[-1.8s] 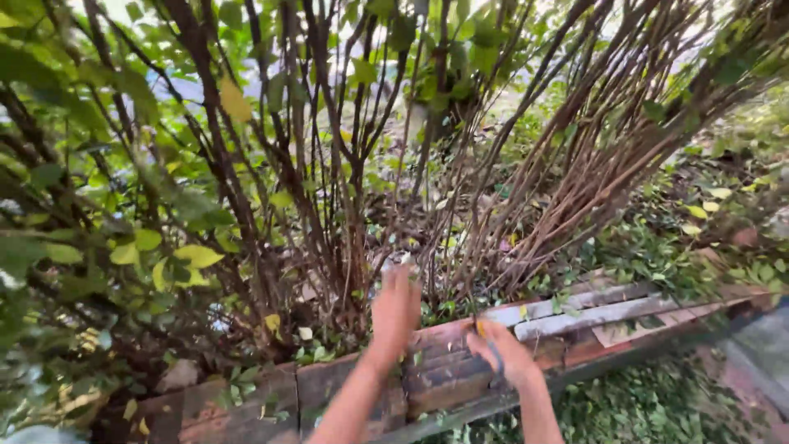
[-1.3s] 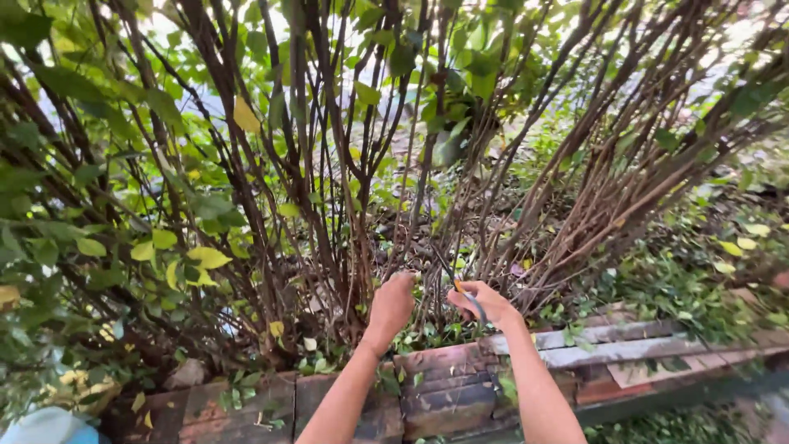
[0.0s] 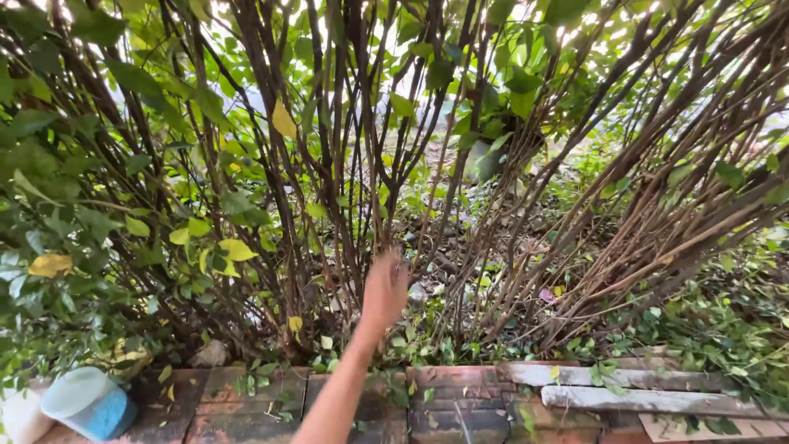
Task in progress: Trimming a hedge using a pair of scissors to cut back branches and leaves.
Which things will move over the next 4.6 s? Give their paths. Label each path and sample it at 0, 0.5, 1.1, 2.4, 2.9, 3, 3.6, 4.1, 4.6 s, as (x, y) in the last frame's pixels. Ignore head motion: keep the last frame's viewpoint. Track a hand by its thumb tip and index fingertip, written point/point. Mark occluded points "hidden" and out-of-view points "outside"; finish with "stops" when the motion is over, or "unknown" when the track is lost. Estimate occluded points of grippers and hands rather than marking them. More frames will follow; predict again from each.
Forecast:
scissors with grey and orange handles: hidden hidden (461, 372) (405, 200) (478, 216) (481, 214) (513, 228) (509, 269) (488, 375)
left hand: (403, 269)/(398, 251) (441, 137)/(435, 139) (421, 195)/(423, 202) (440, 230)/(430, 207) (404, 236)/(408, 240) (414, 243)/(420, 241) (416, 369)/(419, 368) (441, 320)/(439, 302) (419, 169)/(412, 182)

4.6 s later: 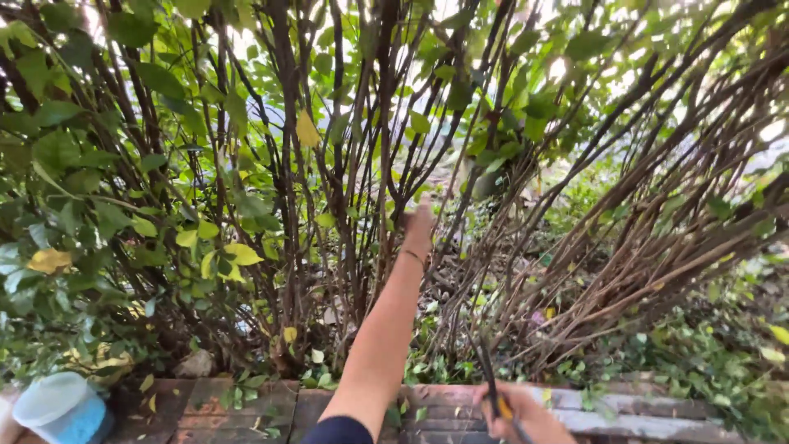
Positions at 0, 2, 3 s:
scissors with grey and orange handles: (494, 395) (415, 241) (396, 242)
left hand: (427, 191)/(418, 203) (432, 248)/(431, 240) (396, 263)/(393, 250)
right hand: (488, 432)/(476, 405) (431, 210)/(406, 237) (411, 211)/(387, 243)

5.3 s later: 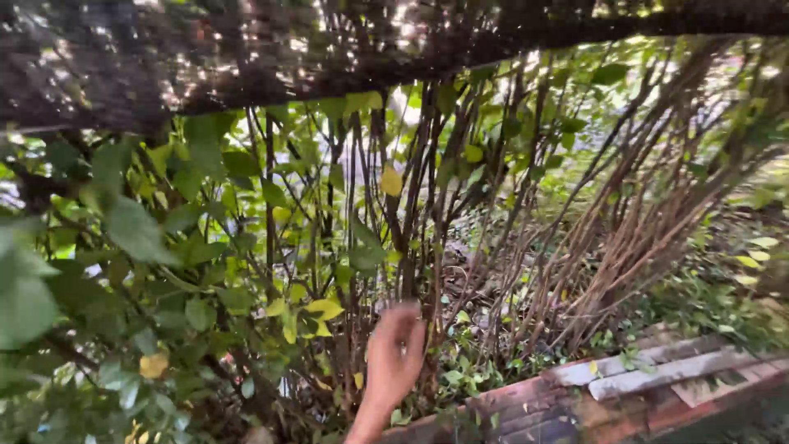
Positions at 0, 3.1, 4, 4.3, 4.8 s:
leafy branch with thin twigs: hidden (537, 304) outside (480, 394) (539, 323)
left hand: (420, 326)/(416, 310) outside (316, 415)/(309, 411) (422, 401)/(407, 351) (491, 378)/(500, 361)

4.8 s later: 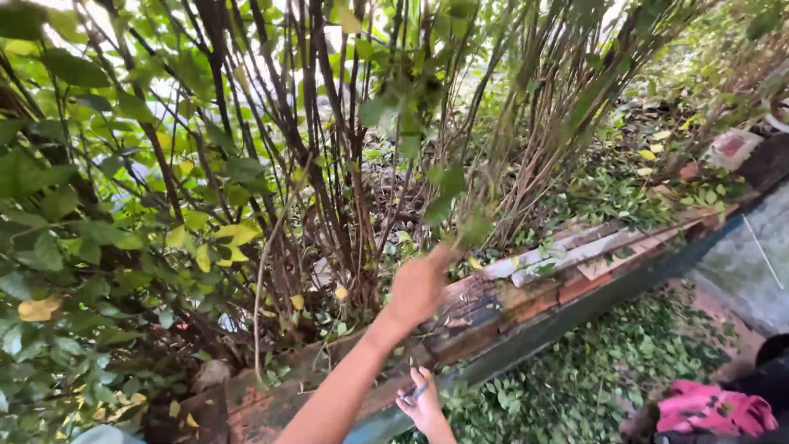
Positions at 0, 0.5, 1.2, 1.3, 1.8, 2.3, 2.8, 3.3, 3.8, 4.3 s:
scissors with grey and orange handles: (417, 387) (449, 366) (446, 217) (453, 249) (431, 298) (415, 404) (374, 346) (411, 346) (394, 311) (409, 327)
leafy branch with thin twigs: (475, 210) (496, 368) (478, 257) (420, 232) (377, 267) (325, 270) (321, 259) (311, 270) (304, 277) (305, 278)
left hand: (435, 267)/(443, 251) (407, 328)/(376, 311) (341, 275)/(342, 252) (303, 247)/(292, 233) (248, 293)/(256, 258) (172, 263)/(169, 256) (149, 247)/(141, 233) (137, 249)/(132, 247) (130, 247)/(123, 244) (133, 245)/(129, 239)
right hand: (413, 369)/(417, 366) (456, 354)/(451, 357) (428, 220)/(440, 203) (432, 247)/(440, 234) (415, 287)/(416, 290) (417, 427)/(407, 420) (385, 341)/(365, 345) (397, 348)/(395, 352) (396, 311)/(385, 316) (397, 320)/(394, 327)

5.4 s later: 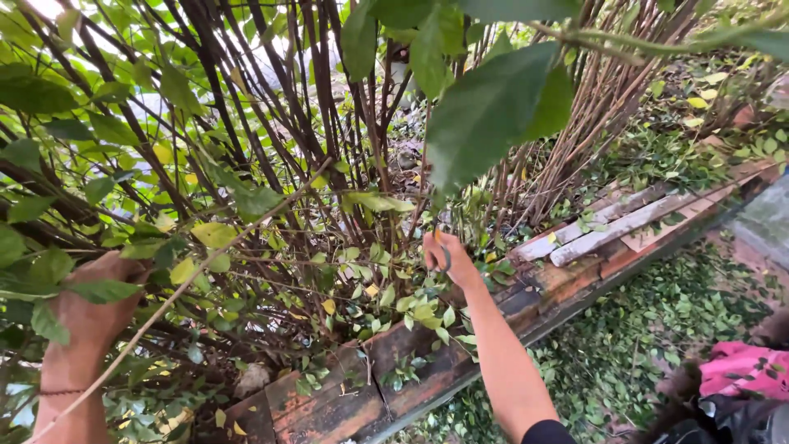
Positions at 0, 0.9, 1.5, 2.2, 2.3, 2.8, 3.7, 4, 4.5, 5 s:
scissors with grey and orange handles: (436, 241) (449, 340) (457, 396) (432, 259) (439, 269) (402, 298) (409, 274) (414, 282) (413, 300) (416, 283)
leafy branch with thin twigs: (327, 265) (441, 261) (405, 203) (387, 230) (389, 228) (368, 234) (363, 229) (369, 247) (361, 260) (360, 271)
left hand: (143, 273)/(143, 265) (375, 253)/(374, 237) (299, 231)/(303, 229) (264, 258)/(268, 228) (254, 262)/(266, 234) (272, 258)/(271, 244) (263, 249)/(249, 250) (272, 265)/(267, 264) (256, 285)/(264, 274) (263, 292)/(271, 288)
right hand: (428, 237)/(425, 253) (464, 385)/(459, 395) (440, 414)/(440, 413) (415, 266)/(414, 270) (419, 270)/(421, 276) (406, 292)/(391, 306) (391, 276)/(395, 289) (404, 281)/(401, 290) (403, 304)/(406, 308) (410, 301)/(402, 289)

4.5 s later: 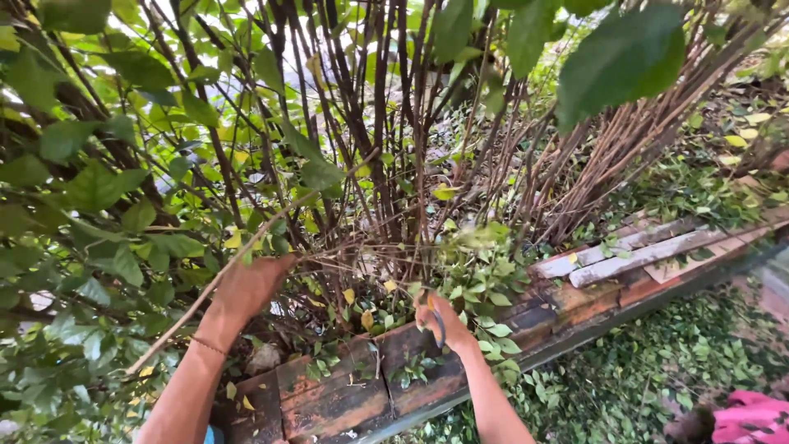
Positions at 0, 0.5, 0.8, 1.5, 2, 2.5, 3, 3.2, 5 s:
scissors with grey and orange handles: (428, 302) (434, 285) (448, 289) (424, 275) (439, 309) (454, 275) (407, 329) (425, 337) hidden
leafy branch with thin twigs: (382, 257) (380, 268) (379, 270) (378, 282) (376, 292) (373, 311) (419, 363) (416, 395) hidden
long bare pale stem: (237, 259) (237, 259) (237, 259) (237, 259) (237, 259) (237, 259) (237, 259) (237, 259) (324, 309)
left hand: (279, 270)/(288, 260) (286, 277)/(293, 274) (279, 282)/(293, 272) (284, 292)/(294, 285) (275, 307)/(293, 292) (272, 323)/(292, 306) (301, 390)/(325, 367) (331, 427)/(341, 405) (352, 418)/(357, 403)
right hand: (419, 305)/(420, 310) (427, 302)/(419, 290) (429, 297)/(435, 301) (412, 278)/(409, 291) (439, 317)/(429, 319) (438, 286)/(442, 288) (427, 351)/(403, 353) (445, 355)/(413, 355) unknown

